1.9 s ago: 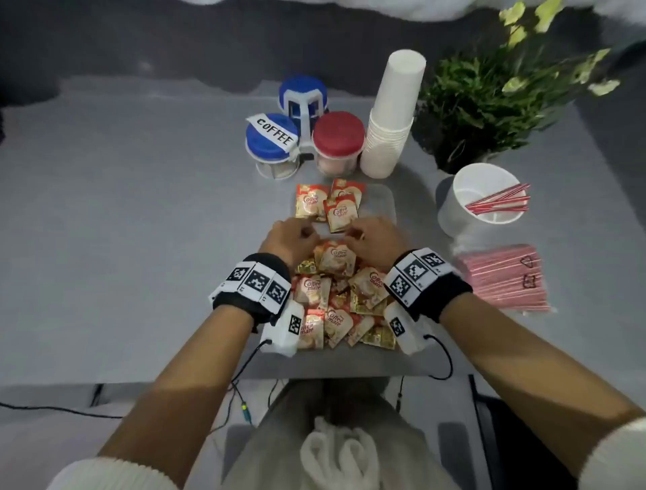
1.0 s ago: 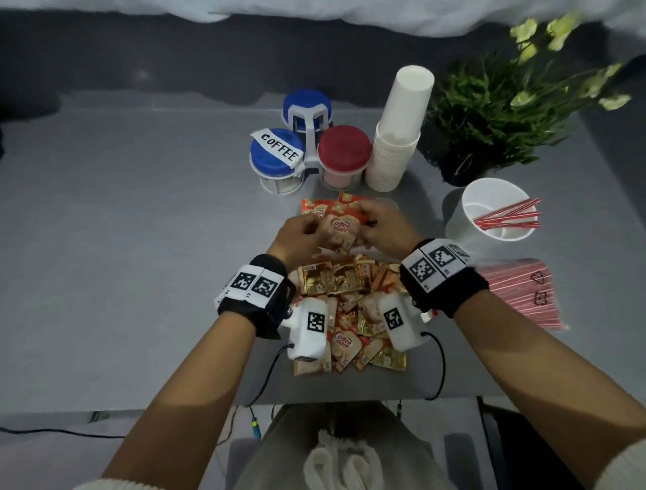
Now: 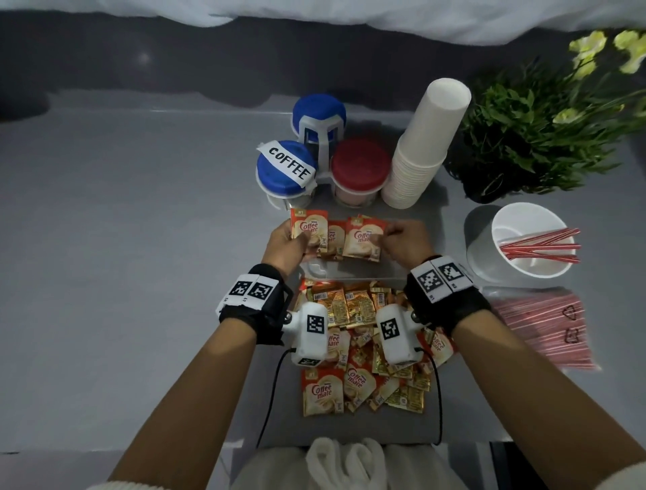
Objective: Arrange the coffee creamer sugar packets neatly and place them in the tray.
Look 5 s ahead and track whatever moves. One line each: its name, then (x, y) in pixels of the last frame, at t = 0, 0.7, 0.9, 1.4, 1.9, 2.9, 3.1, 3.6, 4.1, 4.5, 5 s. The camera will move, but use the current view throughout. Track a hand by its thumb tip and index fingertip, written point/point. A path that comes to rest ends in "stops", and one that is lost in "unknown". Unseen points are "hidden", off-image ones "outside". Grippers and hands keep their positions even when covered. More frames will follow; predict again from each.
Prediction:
Coffee-mate creamer packet: (310, 230) (316, 229) (316, 231) (327, 228) (298, 224) (348, 232) (353, 240) (340, 240) (330, 243) (332, 238) (332, 247)
small bunch of creamer packets: (363, 238) (366, 233) (362, 234) (328, 247) (327, 235) (347, 218) (352, 229) (340, 222) (329, 214) stops
left hand: (309, 233)/(313, 222) (312, 227)/(317, 221) (312, 227)/(319, 221) (313, 217)/(322, 217) (297, 222)/(298, 218) (343, 228)/(339, 226) (336, 243)/(334, 228) (316, 239)/(302, 212) (330, 259)/(310, 227) (328, 252)/(312, 226) (328, 253)/(311, 229)
right hand: (371, 240)/(382, 242) (367, 232)/(375, 229) (372, 236)/(372, 237) (335, 226)/(335, 225) (331, 241)/(338, 249) (354, 230)/(364, 222) (354, 242)/(357, 231) (347, 240)/(351, 233) (344, 230)/(340, 225) (343, 246)/(346, 224) (353, 244)/(350, 222)

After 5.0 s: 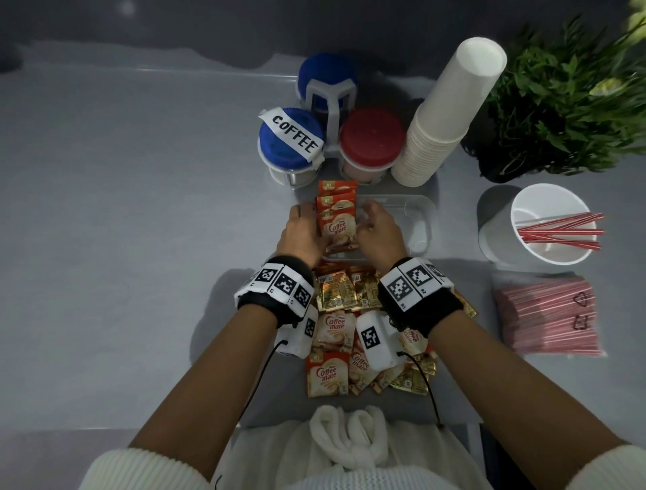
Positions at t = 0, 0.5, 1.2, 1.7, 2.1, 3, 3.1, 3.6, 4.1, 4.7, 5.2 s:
Coffee-mate creamer packet: hidden hidden (341, 272) (326, 274) (319, 271) (369, 282) (365, 280) (373, 276) (354, 255) hidden hidden
Coffee-mate creamer packet: hidden hidden hidden hidden hidden (407, 336) (404, 331) (415, 312) (385, 269) (365, 240) (347, 237)
left hand: (334, 234)/(316, 207) (314, 269)/(317, 265) (339, 272)/(334, 259) (326, 274)/(327, 266) (319, 267)/(323, 261) (372, 286)/(366, 269) (368, 284)/(360, 266) (375, 280)/(375, 276) (371, 271)/(374, 263) (366, 246)/(360, 226) (322, 229)/(309, 203)
right hand: (361, 224)/(358, 200) (341, 293)/(333, 280) (354, 264)/(350, 260) (366, 301)/(350, 283) (376, 279)/(370, 275) (405, 304)/(412, 286) (402, 333)/(411, 295) (412, 309)/(416, 299) (388, 256)/(396, 244) (370, 244)/(368, 231) (357, 228)/(353, 223)

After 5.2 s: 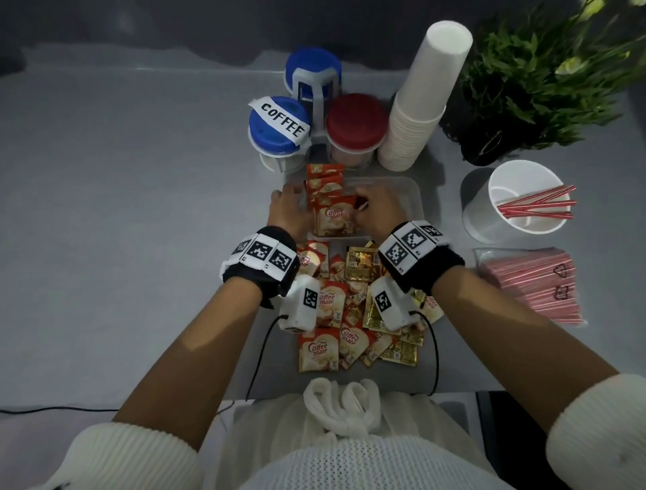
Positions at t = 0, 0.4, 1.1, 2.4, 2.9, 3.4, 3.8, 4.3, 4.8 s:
Coffee-mate creamer packet: hidden hidden hidden (311, 260) (309, 255) (291, 243) (256, 241) (274, 231) (310, 210)
Coffee-mate creamer packet: hidden hidden hidden hidden hidden (301, 271) (289, 265) (305, 253) (326, 221)
left hand: (311, 210)/(299, 186) (314, 217)/(307, 194) (340, 221)/(315, 179) (320, 219)/(302, 191) (307, 267)/(311, 264) (293, 251)/(291, 249) (260, 243)/(258, 244) (273, 233)/(274, 234) (319, 224)/(319, 217)
right hand: (345, 208)/(341, 203) (341, 199)/(338, 186) (344, 212)/(362, 178) (351, 216)/(351, 197) (325, 301)/(329, 270) (318, 237)/(306, 234) (296, 268)/(303, 242) (306, 255)/(311, 251) (336, 222)/(346, 209)

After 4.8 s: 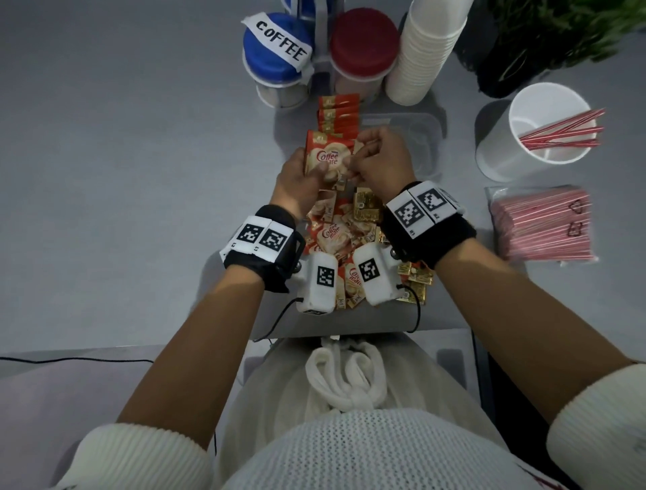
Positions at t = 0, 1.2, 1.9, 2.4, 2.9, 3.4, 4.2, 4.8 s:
Coffee-mate creamer packet: (332, 158) (345, 156) (339, 151) (346, 156) (351, 158) stops
Coffee-mate creamer packet: hidden hidden hidden hidden hidden (363, 192) (384, 181) (346, 198)
left hand: (324, 162)/(324, 155) (327, 155)/(318, 130) (336, 163)/(314, 131) (332, 160)/(323, 135) (322, 172)/(319, 156) (350, 202)/(356, 183) (381, 194)/(383, 187) (340, 207)/(347, 192)
right hand: (343, 159)/(353, 144) (353, 157)/(355, 145) (343, 165)/(351, 120) (362, 156)/(362, 136) (377, 183)/(374, 178) (386, 199)/(371, 193) (397, 211)/(399, 197) (388, 228)/(406, 227)

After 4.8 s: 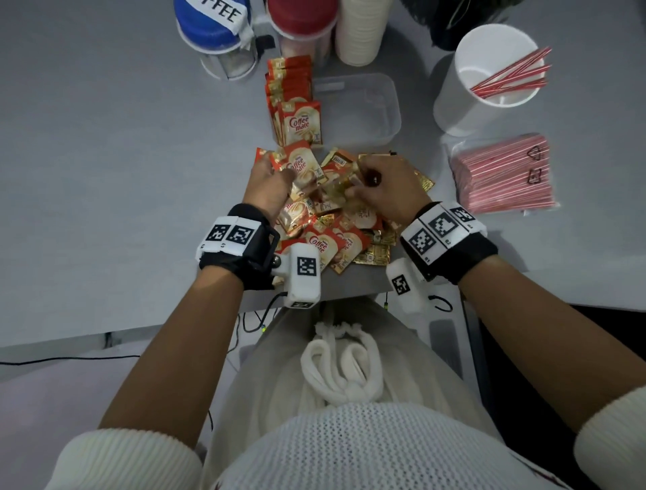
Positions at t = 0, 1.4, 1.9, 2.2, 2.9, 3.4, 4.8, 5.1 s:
Coffee-mate creamer packet: (301, 165) (280, 156) (275, 161) (269, 164) (229, 161) (268, 135) hidden hidden
Coffee-mate creamer packet: hidden (331, 184) (325, 151) (295, 167) (248, 165) (281, 129) hidden hidden
Coffee-mate creamer packet: hidden hidden hidden hidden (291, 198) (310, 146) (340, 105) (339, 99)
left hand: (296, 175)/(301, 158) (282, 161)/(285, 147) (275, 164)/(284, 157) (282, 158)/(290, 161) (244, 163)/(247, 157) (277, 130)/(284, 128) (321, 113)/(260, 66) (325, 109)/(258, 68)
right hand: (345, 191)/(361, 187) (322, 205)/(355, 160) (334, 140)/(334, 145) (293, 160)/(296, 153) (288, 202)/(297, 182) (314, 150)/(320, 158) (346, 94)/(346, 86) (351, 87)/(356, 79)

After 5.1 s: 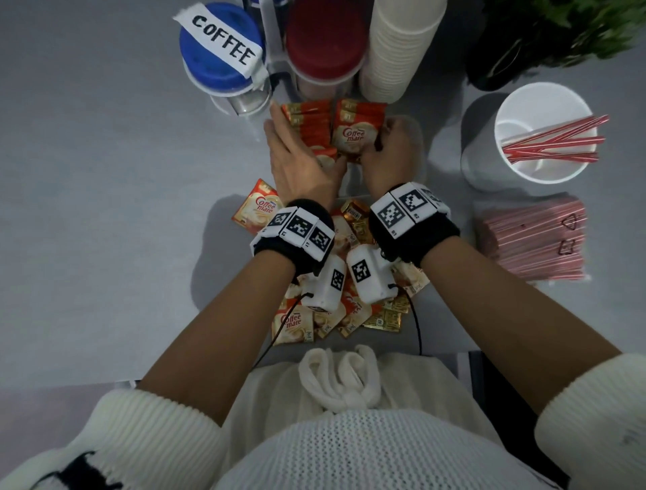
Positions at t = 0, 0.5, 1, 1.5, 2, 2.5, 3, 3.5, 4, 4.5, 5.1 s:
Coffee-mate creamer packet: (357, 128) (356, 129) (362, 112) stops
Coffee-mate creamer packet: (258, 206) (258, 206) (274, 200) (269, 206) (270, 213) (288, 184) (320, 147) (343, 132) hidden hidden hidden
Coffee-mate creamer packet: hidden (333, 237) (333, 237) (333, 237) (322, 227) (319, 202) (343, 165) (372, 135) (358, 144) (359, 151) (355, 155)
left hand: (342, 157)/(271, 109) (342, 143)/(267, 109) (276, 201)/(240, 177) (264, 205)/(250, 190) (260, 215)/(264, 213) (290, 194)/(302, 184) (329, 166)/(324, 146) (329, 142)/(304, 110) (329, 171)/(300, 100) (328, 170)/(303, 101) (308, 176)/(276, 131)
right hand: (372, 135)/(379, 123) (372, 143)/(378, 124) (331, 169)/(323, 158) (331, 210)/(330, 206) (318, 244)/(340, 211) (334, 204)/(328, 218) (353, 180)/(348, 170) (385, 143)/(389, 137) (373, 152)/(372, 148) (369, 150)/(372, 126) (366, 160)/(366, 134)

